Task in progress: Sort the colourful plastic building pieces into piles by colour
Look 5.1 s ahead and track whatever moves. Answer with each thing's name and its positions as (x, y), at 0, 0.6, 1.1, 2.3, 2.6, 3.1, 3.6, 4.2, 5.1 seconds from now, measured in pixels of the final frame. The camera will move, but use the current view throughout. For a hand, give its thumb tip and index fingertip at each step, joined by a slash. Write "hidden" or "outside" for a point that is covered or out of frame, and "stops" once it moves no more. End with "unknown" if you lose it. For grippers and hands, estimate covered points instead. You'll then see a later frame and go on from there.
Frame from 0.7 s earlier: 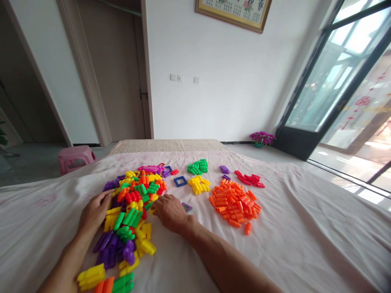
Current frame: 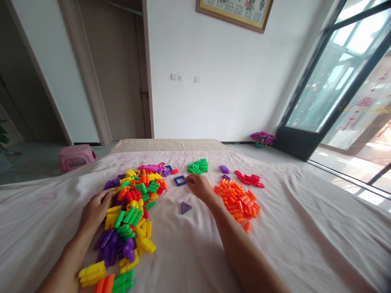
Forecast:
yellow tube block: (141, 231) (143, 230) (197, 177) hidden hidden hidden hidden hidden hidden
single yellow peg: (149, 229) (149, 229) (149, 229) (171, 198) (200, 181) hidden hidden hidden hidden
yellow double-tube block: (148, 245) (148, 245) (148, 245) (148, 245) (148, 245) (148, 245) (147, 246) (193, 182) hidden
right hand: (189, 184)/(185, 182) (147, 238)/(147, 222) (199, 179)/(197, 175) (176, 202)/(170, 198) (201, 180)/(198, 175) (152, 239)/(155, 226) (144, 260)/(144, 239) (195, 185)/(193, 178) (144, 231)/(138, 216)

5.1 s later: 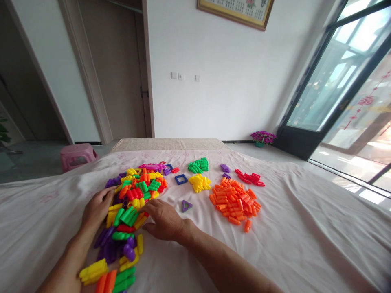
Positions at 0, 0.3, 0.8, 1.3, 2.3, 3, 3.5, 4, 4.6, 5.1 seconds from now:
pile of mixed-colour pieces: (128, 210) (128, 210) (129, 212) (133, 205) (133, 200) stops
single yellow peg: (140, 243) (140, 243) (140, 243) (147, 229) (167, 215) (167, 215) (165, 215) (206, 177) hidden hidden
single green peg: hidden hidden hidden hidden hidden (171, 191) (171, 191) (171, 191) (171, 191) (179, 185)
purple triple-tube block: hidden hidden outside (138, 270) (162, 229) stops
right hand: (145, 228)/(139, 214) (136, 235)/(140, 213) (155, 215)/(157, 211) (168, 199)/(165, 197) (166, 201)/(163, 200) (194, 180)/(191, 178) (169, 215)/(172, 215) (206, 177)/(206, 175) (175, 195)/(168, 189) (180, 187)/(179, 186)

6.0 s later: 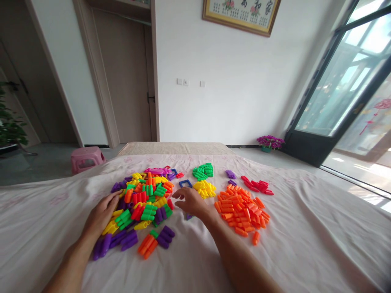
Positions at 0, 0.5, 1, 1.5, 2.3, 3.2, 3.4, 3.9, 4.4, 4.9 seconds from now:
green tube block: (167, 211) (173, 202) (208, 169) hidden hidden hidden hidden hidden hidden hidden
purple tube block: (160, 215) (160, 215) (160, 215) (160, 215) (160, 215) (160, 215) (160, 215) (160, 215) (183, 207) (230, 171)
right hand: (178, 203)/(172, 197) (176, 209)/(174, 197) (205, 176)/(208, 167) (171, 205)/(168, 200) (197, 174)/(199, 178) (198, 184)/(201, 183) (198, 180)/(200, 184) (187, 195)/(182, 191) (182, 210)/(178, 203) (231, 175)/(230, 171)

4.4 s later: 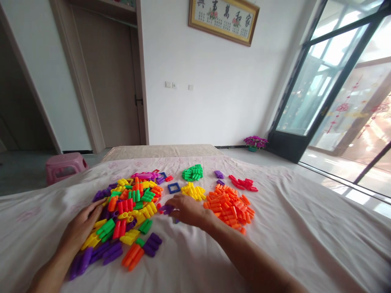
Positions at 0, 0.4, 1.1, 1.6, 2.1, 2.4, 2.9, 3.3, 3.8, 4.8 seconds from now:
purple tube block: (167, 209) (216, 171) (217, 172) (217, 172) (217, 172) (217, 172) hidden hidden hidden hidden
purple triple-tube block: (152, 244) (152, 244) (152, 244) (152, 244) (153, 242) (195, 186) (217, 174) (180, 200) (178, 204) (216, 174)
single green peg: (141, 242) (141, 242) (141, 242) (141, 242) (141, 241) (190, 183) (212, 168) (171, 200) (163, 209) (161, 205)
left hand: (101, 205)/(105, 200) (102, 204)/(105, 200) (102, 204)/(105, 200) (102, 205)/(105, 199) (102, 205)/(105, 200) (102, 205)/(105, 200) (102, 205)/(105, 201) (127, 197)/(131, 190) (159, 206)/(159, 205) (157, 205)/(157, 202)
right hand: (170, 213)/(166, 207) (218, 174)/(218, 171) unknown

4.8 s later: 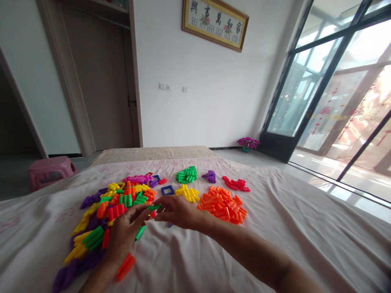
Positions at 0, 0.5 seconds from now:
single green peg: (154, 208) (186, 178)
right hand: (155, 217)/(154, 206) (186, 182)/(185, 182)

